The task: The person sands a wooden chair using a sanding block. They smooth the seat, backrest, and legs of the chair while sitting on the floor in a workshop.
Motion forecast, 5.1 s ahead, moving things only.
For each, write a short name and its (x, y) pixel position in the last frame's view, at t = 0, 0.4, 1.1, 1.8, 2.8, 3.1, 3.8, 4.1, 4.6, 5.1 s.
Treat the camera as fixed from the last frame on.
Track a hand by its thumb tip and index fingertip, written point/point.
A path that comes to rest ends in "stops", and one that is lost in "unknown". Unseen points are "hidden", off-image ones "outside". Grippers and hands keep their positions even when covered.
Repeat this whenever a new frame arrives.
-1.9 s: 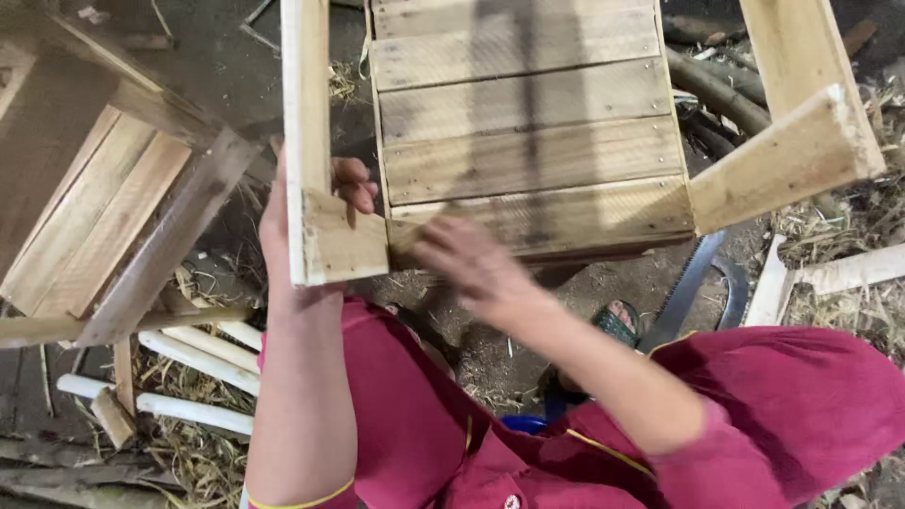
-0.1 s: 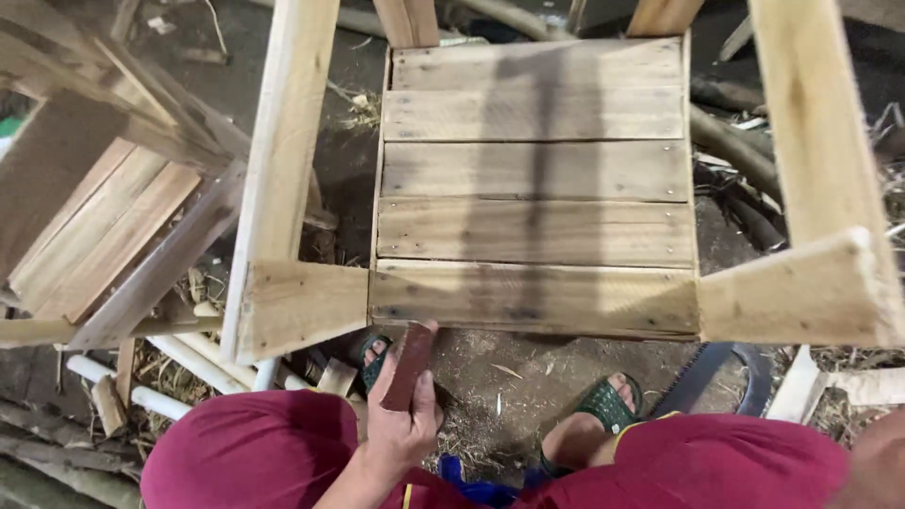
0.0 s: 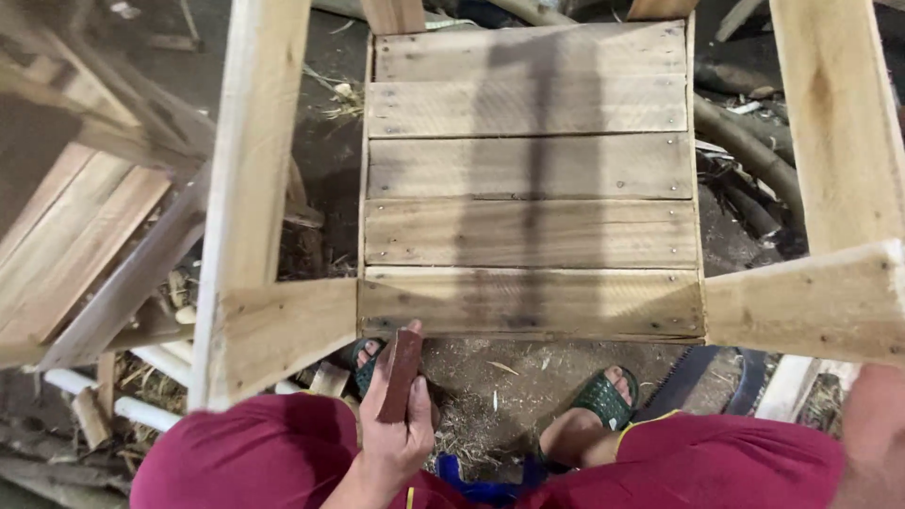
folded brown sandpaper: (400, 375) (397, 335) (634, 84) (683, 287) outside outside (236, 399) (227, 344) (223, 332) (217, 200)
left hand: (421, 381)/(411, 334) (421, 348)/(389, 298) (689, 114)/(678, 64) (716, 276)/(721, 279) outside (902, 417)/outside (269, 423)/(252, 344) (269, 376)/(244, 302) (241, 367)/(225, 289) (244, 241)/(213, 148)

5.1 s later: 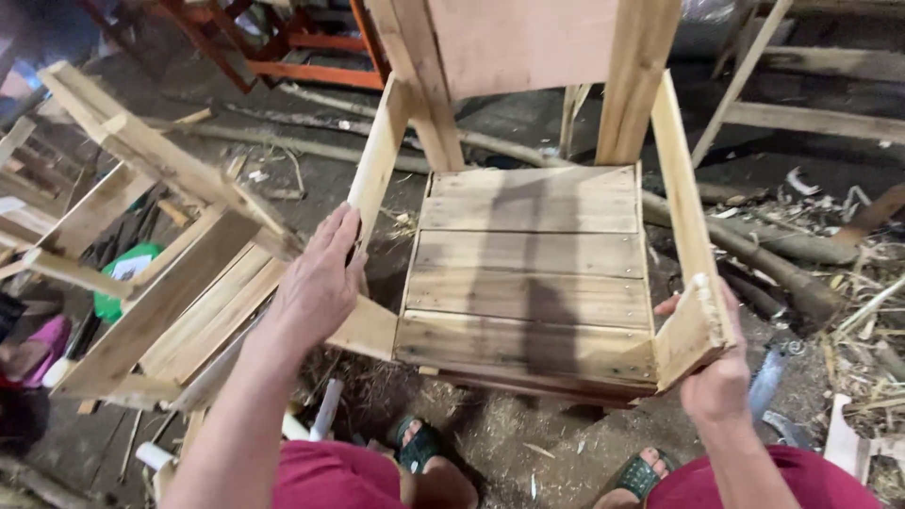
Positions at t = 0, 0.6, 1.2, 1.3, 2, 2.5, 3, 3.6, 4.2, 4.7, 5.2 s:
folded brown sandpaper: (349, 235) outside outside outside (523, 153) (483, 127) (633, 87) (528, 136) (441, 184) (376, 11) (439, 195)
left hand: (359, 255)/(351, 212) outside outside outside (523, 162)/(531, 144) (472, 122)/(473, 114) (626, 96)/(643, 55) (519, 153)/(529, 135) (443, 191)/(448, 179) (391, 54)/outside (458, 210)/(455, 185)
right hand: (704, 324)/(706, 276) (680, 318)/(670, 276) (667, 316)/(657, 276) (667, 316)/(651, 277) (654, 326)/(643, 281) (667, 327)/(651, 282) (669, 321)/(659, 279) (662, 319)/(665, 278) (674, 332)/(665, 284) stops

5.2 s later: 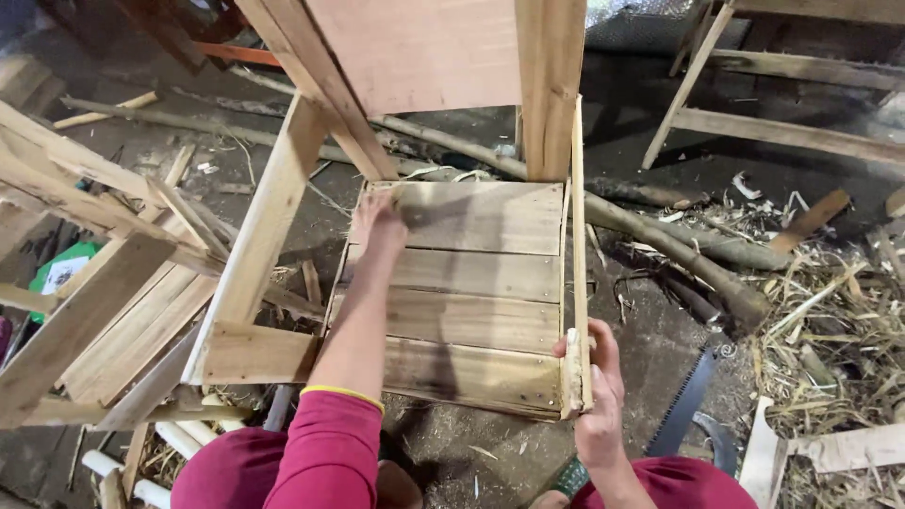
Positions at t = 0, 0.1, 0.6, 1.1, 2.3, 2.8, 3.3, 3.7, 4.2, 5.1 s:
folded brown sandpaper: (382, 202) (454, 208) (390, 216) (374, 467) (312, 260) (288, 446) (325, 473) (322, 302) (483, 304) (532, 336)
left hand: (403, 218)/(399, 191) (457, 220)/(460, 215) (398, 234)/(394, 209) (444, 440)/(450, 420) (334, 365)/(314, 344) (333, 384)/(303, 356) (368, 454)/(385, 422) (337, 300)/(349, 271) (492, 310)/(510, 277) (542, 328)/(565, 318)
right hand: (588, 370)/(582, 320) (589, 378)/(588, 323) (593, 367)/(588, 319) (649, 447)/(641, 432) (375, 243)/(370, 232) (410, 439)/(386, 427) (420, 465)/(399, 436) (602, 343)/(586, 304) (565, 348)/(540, 320) (559, 351)/(535, 316)

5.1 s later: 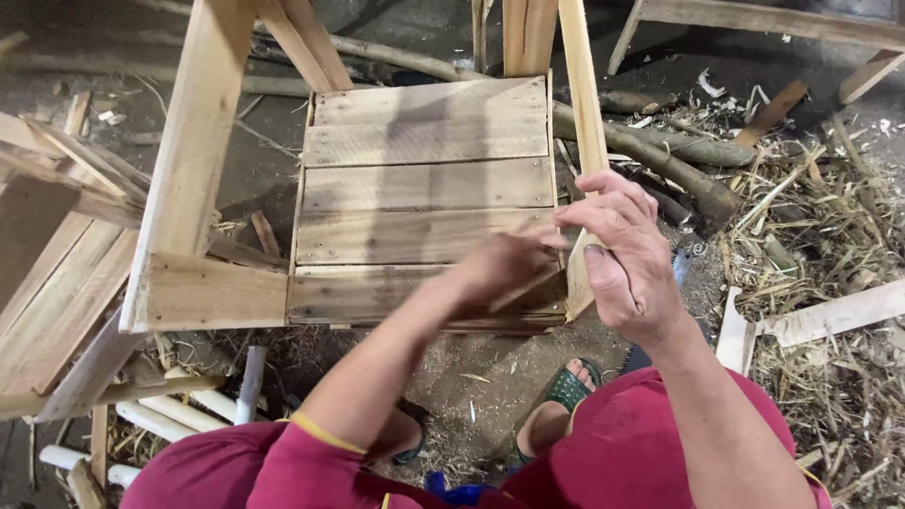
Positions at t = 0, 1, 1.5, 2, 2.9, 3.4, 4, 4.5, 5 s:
folded brown sandpaper: (544, 243) (434, 174) (445, 311) (459, 289) (392, 245) (420, 241) (420, 241) (519, 276) (309, 304)
left hand: (539, 247)/(562, 233) (453, 194)/(467, 172) (469, 353)/(486, 333) (494, 357)/(508, 325) (398, 285)/(408, 270) (575, 304)/(559, 253) (476, 344)/(462, 330) (547, 309)/(546, 271) (342, 323)/(340, 298)
right hand: (587, 246)/(552, 214) (579, 241)/(548, 209) (576, 228)/(554, 206) (580, 218)/(558, 193) (576, 221)/(557, 209) (580, 224)/(560, 203) (592, 222)/(568, 200) (595, 233)/(569, 205) (594, 256)/(567, 228)

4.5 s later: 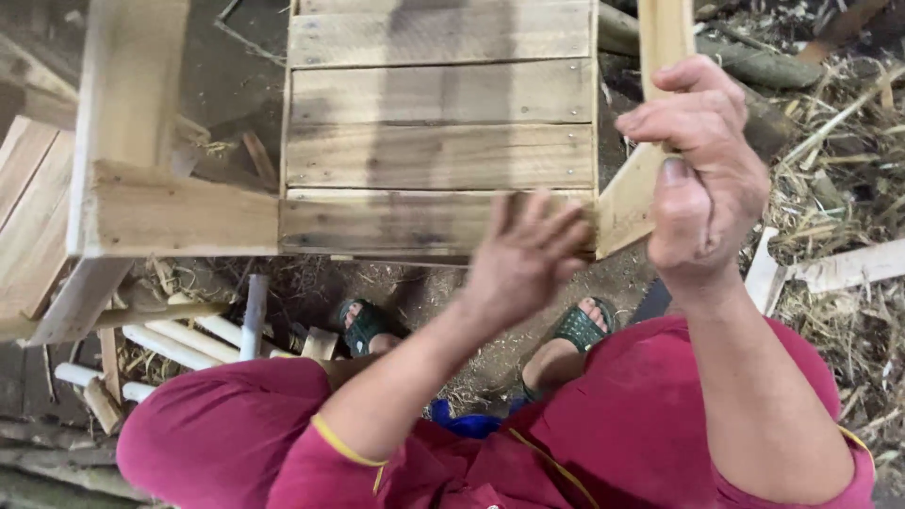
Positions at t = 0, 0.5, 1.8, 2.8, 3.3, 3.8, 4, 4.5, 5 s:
folded brown sandpaper: (549, 223) (303, 252) (357, 282) (401, 239) (405, 241) (392, 254) (391, 256) (392, 277) (389, 287)
left hand: (577, 259)/(579, 214) (344, 270)/(340, 241) (394, 270)/(383, 277) (430, 257)/(420, 223) (472, 264)/(442, 219) (465, 273)/(438, 228) (470, 277)/(439, 229) (455, 281)/(442, 245) (430, 271)/(437, 251)
right hand: (664, 176)/(631, 136) (654, 205)/(622, 167) (681, 193)/(641, 153) (670, 188)/(636, 155) (662, 191)/(627, 152) (671, 211)/(635, 167) (677, 215)/(642, 171) (687, 206)/(650, 177) (673, 205)/(636, 186)

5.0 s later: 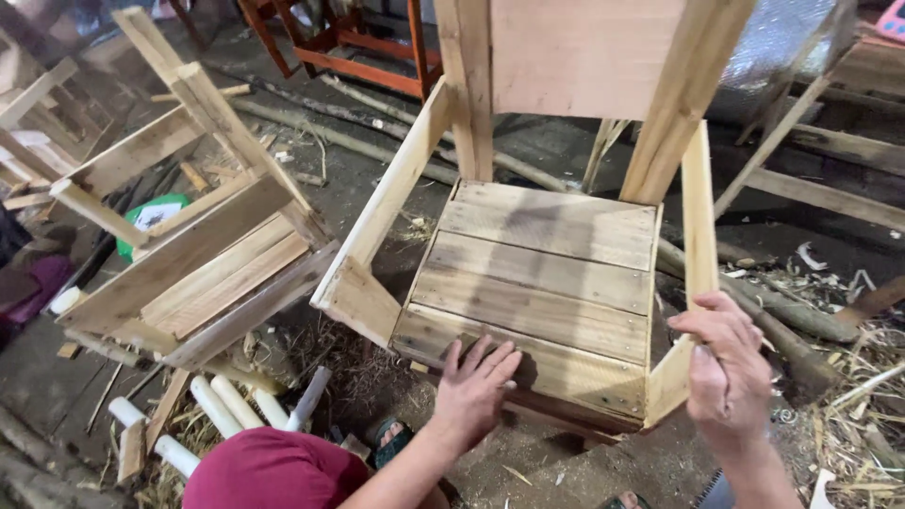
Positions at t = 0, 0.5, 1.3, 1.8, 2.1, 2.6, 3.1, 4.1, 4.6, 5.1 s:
folded brown sandpaper: (488, 363) (446, 267) (466, 204) (590, 200) (600, 208) (611, 236) (623, 266) (528, 344) (580, 356) (418, 313)
left hand: (505, 371)/(518, 355) (465, 284)/(476, 257) (477, 208)/(463, 189) (610, 214)/(592, 191) (624, 226)/(605, 199) (635, 272)/(646, 242) (649, 306)/(649, 294) (528, 366)/(551, 353) (590, 386)/(609, 367) (448, 326)/(413, 322)
right hand: (698, 349)/(674, 331) (689, 355)/(663, 329) (691, 345)/(669, 323) (685, 345)/(663, 323) (687, 341)/(669, 322) (690, 334)/(671, 318) (685, 328)/(662, 314) (688, 324)/(665, 309) (685, 318)/(665, 306) (674, 325)/(658, 311)

